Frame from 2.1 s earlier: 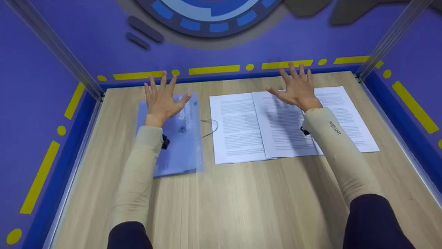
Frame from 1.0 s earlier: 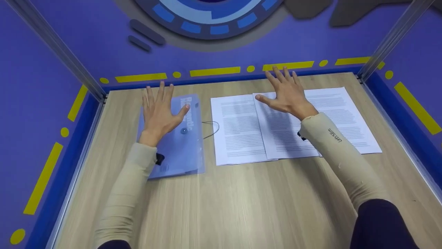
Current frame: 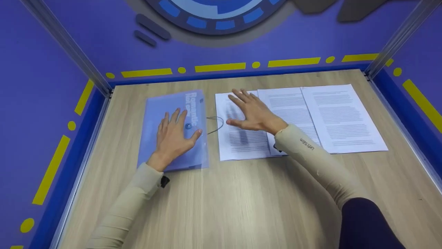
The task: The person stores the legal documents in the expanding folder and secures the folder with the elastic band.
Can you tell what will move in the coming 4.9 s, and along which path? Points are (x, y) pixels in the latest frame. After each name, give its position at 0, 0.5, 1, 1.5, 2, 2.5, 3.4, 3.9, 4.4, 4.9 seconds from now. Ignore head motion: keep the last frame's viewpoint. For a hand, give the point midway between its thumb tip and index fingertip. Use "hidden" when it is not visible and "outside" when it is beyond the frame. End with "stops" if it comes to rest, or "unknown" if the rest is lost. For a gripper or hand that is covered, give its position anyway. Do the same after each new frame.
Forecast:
left hand: (196, 123) (202, 136) (202, 143) (202, 143) (202, 143) (202, 143) (186, 137) (173, 137) (158, 133) (159, 133)
right hand: (230, 111) (215, 123) (208, 133) stops

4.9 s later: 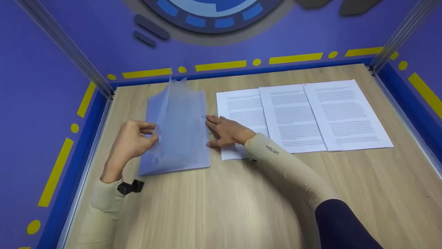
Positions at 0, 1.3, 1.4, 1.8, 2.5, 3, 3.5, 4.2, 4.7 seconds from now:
right hand: (209, 135) (249, 111) (255, 108) (279, 103) (317, 98) (341, 102) (359, 110) (365, 114) (366, 114)

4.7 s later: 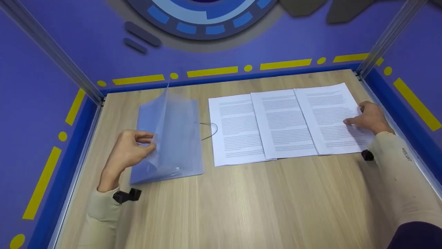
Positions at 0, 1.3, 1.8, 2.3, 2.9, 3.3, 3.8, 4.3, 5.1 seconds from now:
stapled white printed document: (335, 118) (333, 118) (329, 114) (325, 104) (314, 99) (304, 98) (289, 99) (272, 100) (242, 103)
right hand: (354, 118) (365, 119) (360, 117) (352, 110) (341, 105) (332, 104) (320, 102) (304, 99) (276, 101)

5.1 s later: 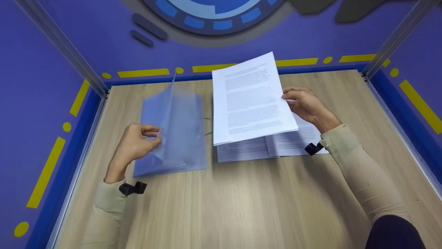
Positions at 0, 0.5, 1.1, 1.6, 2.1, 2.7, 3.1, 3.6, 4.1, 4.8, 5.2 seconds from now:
stapled white printed document: (249, 99) (230, 103) (211, 108) (199, 111) (198, 106) (191, 112) (186, 115) (184, 116) (181, 119) (179, 121) (178, 122)
right hand: (282, 98) (263, 98) (243, 101) (230, 102) (228, 99) (218, 103) (211, 107) (204, 110) (199, 112) (192, 116) (190, 118)

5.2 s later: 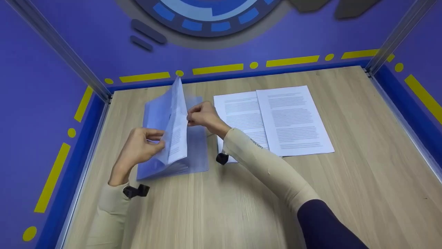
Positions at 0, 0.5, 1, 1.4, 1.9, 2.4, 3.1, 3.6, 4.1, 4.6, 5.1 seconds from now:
right hand: (190, 121) (188, 120) (189, 120) (189, 120) (190, 127) (191, 128) (189, 128) (187, 128) (197, 122) (220, 115) (248, 108)

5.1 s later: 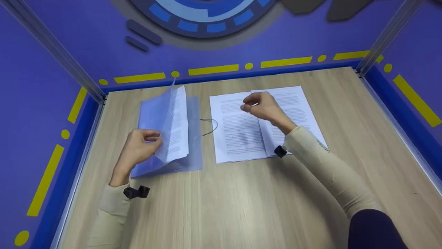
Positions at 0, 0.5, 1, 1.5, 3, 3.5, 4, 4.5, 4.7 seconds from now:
right hand: (244, 108) (267, 106) (284, 109) (300, 115) (311, 116) stops

